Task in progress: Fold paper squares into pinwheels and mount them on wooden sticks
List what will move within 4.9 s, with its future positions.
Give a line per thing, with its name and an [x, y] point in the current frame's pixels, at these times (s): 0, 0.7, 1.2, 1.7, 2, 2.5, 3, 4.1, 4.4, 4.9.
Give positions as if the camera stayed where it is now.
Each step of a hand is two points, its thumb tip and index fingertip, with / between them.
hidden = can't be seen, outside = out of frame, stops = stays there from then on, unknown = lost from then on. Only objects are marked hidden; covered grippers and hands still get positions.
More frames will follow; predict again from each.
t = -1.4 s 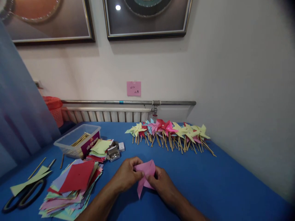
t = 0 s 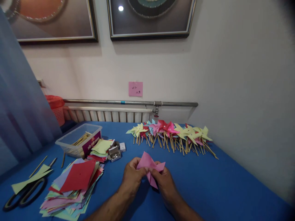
left hand: [150, 168]/[147, 165] [149, 169]/[147, 165] [143, 162]/[141, 164] [144, 167]/[149, 172] [146, 169]/[149, 174] [146, 169]/[148, 175] [146, 169]/[147, 174] [149, 170]/[145, 170] [149, 170]/[145, 171] [151, 170]/[146, 168]

